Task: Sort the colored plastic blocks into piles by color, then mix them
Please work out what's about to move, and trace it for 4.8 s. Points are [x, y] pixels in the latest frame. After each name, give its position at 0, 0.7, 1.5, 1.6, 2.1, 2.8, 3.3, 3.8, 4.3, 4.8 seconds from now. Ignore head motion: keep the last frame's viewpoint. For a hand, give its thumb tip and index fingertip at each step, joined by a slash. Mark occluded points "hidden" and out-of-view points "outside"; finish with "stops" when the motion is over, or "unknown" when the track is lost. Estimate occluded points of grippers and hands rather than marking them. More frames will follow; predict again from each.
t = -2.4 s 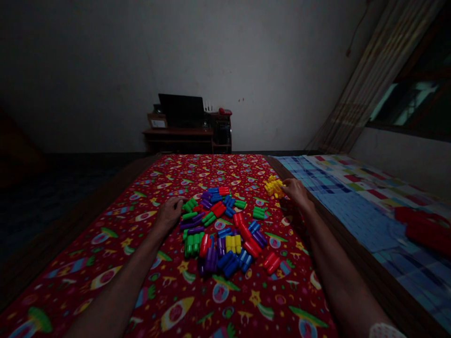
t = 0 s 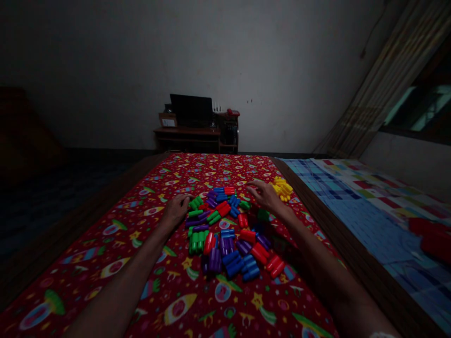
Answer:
heap of mixed plastic blocks: [228, 232] [221, 233] [221, 240] [219, 240] [206, 244] [211, 243] stops
green plastic block: [263, 215] [263, 215] [263, 215] [263, 215] [263, 215] [255, 199] [251, 190] [251, 190] [251, 190] hidden
green plastic block: hidden hidden hidden hidden hidden [226, 200] [227, 202] [250, 191] [256, 194] hidden
green plastic block: hidden hidden hidden hidden hidden hidden hidden [225, 202] [225, 202] [250, 189]
left hand: [189, 198]/[194, 200] [190, 194]/[200, 190] [199, 199]/[204, 203] stops
right hand: [248, 188]/[245, 185] [221, 186]/[218, 184] [275, 274]/[265, 229] [265, 273]/[259, 231] [212, 225]/[212, 202] [252, 204]/[254, 199] [227, 207]/[221, 204] [250, 193]/[248, 188] [227, 208]/[220, 201] [250, 192]/[248, 189]

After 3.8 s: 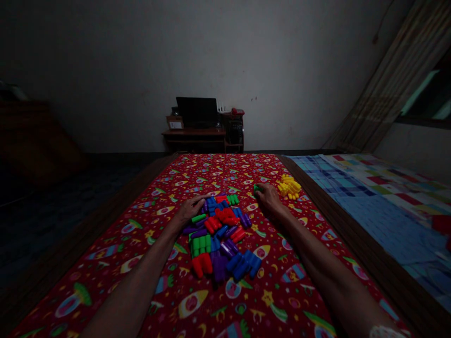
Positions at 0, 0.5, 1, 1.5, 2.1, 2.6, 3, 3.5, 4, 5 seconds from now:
green plastic block: [233, 200] [232, 201] [256, 187] [256, 187] hidden hidden hidden hidden hidden hidden
green plastic block: [205, 243] [205, 243] [205, 243] [199, 247] [249, 191] [255, 188] hidden hidden hidden hidden
green plastic block: [197, 246] [197, 246] [197, 246] [197, 246] [197, 246] [197, 246] [195, 256] [226, 202] [261, 192] hidden
right hand: [257, 191]/[254, 186] [234, 206]/[227, 200] [257, 190]/[254, 187] [196, 263]/[191, 244] [247, 191]/[246, 193] [231, 203]/[224, 200] [197, 261]/[192, 257] [228, 200]/[225, 203] [268, 184]/[264, 184] [206, 218]/[201, 216]

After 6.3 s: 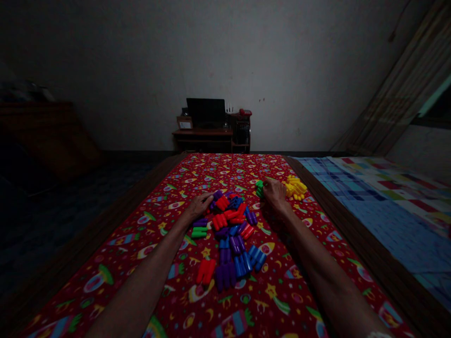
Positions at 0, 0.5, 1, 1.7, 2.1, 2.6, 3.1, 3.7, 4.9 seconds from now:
green plastic block: [199, 232] [195, 231] [197, 237] [269, 186] hidden hidden hidden hidden hidden
green plastic block: hidden hidden hidden hidden hidden [218, 226] [261, 175] [256, 185] hidden
green plastic block: hidden hidden hidden hidden hidden hidden hidden [213, 206] [225, 200]
left hand: [214, 196]/[216, 197] [208, 191]/[216, 198] [209, 192]/[217, 197] [215, 199]/[216, 196] [214, 199]/[216, 196] [214, 200]/[216, 195] [214, 199]/[216, 196] [214, 200]/[217, 190] [223, 200]/[221, 204]
right hand: [267, 185]/[264, 186] [201, 238]/[199, 234] [202, 239]/[202, 234] [270, 186]/[270, 186] [228, 204]/[225, 207] [219, 224]/[219, 222] [257, 174]/[258, 175] [255, 180]/[252, 181] [226, 204]/[224, 203]

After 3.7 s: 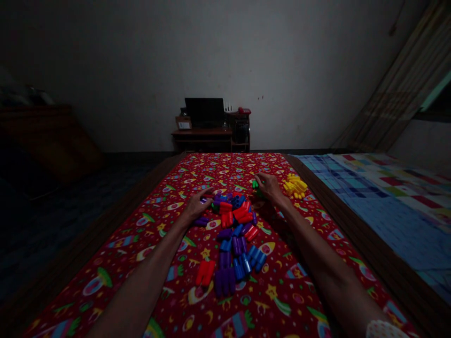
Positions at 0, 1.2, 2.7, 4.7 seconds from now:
green plastic block: [213, 206] [225, 199] [225, 190] hidden
left hand: [213, 200]/[216, 190] [222, 200]/[220, 204] [227, 188]/[226, 187] [223, 222]/[213, 199]
right hand: [255, 178]/[252, 180] [225, 203]/[223, 202] [230, 194]/[226, 189] [243, 211]/[237, 211]

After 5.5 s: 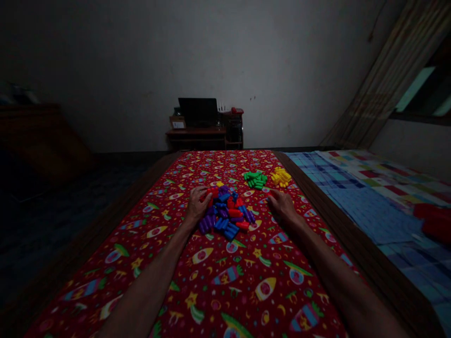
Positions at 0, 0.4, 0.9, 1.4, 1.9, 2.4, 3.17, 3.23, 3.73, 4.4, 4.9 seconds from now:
red plastic block: [214, 193] [223, 190] [277, 195] [289, 198] hidden hidden hidden hidden hidden hidden hidden
red plastic block: hidden hidden hidden [227, 199] [269, 191] [291, 193] hidden hidden hidden hidden hidden
red plastic block: hidden hidden hidden [234, 213] [233, 210] [232, 205] [290, 191] [290, 191] [285, 189] hidden hidden
red plastic block: hidden hidden hidden hidden hidden hidden [206, 203] [207, 204] [212, 194] [219, 194] [219, 195]
left hand: [210, 193]/[210, 193] [221, 193]/[222, 193] [235, 206]/[236, 202] [231, 200]/[229, 200] [239, 211]/[238, 207] [234, 203]/[235, 201] [202, 210]/[200, 208] [203, 211]/[202, 209] [213, 196]/[208, 200] [218, 195]/[213, 199] [220, 196]/[214, 201]

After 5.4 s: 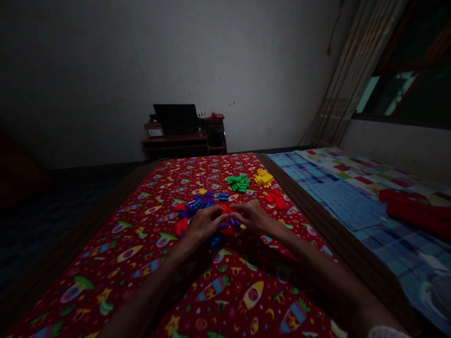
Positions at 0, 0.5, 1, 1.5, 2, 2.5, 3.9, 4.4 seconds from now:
red plastic block: [226, 209] [274, 200] [269, 201] hidden hidden hidden hidden hidden
red plastic block: [180, 207] [180, 207] [176, 206] [171, 205] [231, 211] [274, 195] hidden hidden
red plastic block: [181, 226] [181, 226] [181, 226] [181, 226] [181, 226] [186, 226] [270, 198] hidden
red plastic block: [222, 208] [222, 208] [222, 208] [222, 208] [222, 208] [222, 208] [224, 208] [235, 211]
left hand: [227, 214]/[225, 216] [180, 202]/[181, 200] unknown
right hand: [234, 211]/[231, 210] [270, 194]/[275, 200] [263, 191]/[266, 198] [238, 217]/[238, 222] [240, 209]/[236, 209] [278, 197]/[277, 197] [267, 193]/[269, 198] [241, 214]/[233, 206]

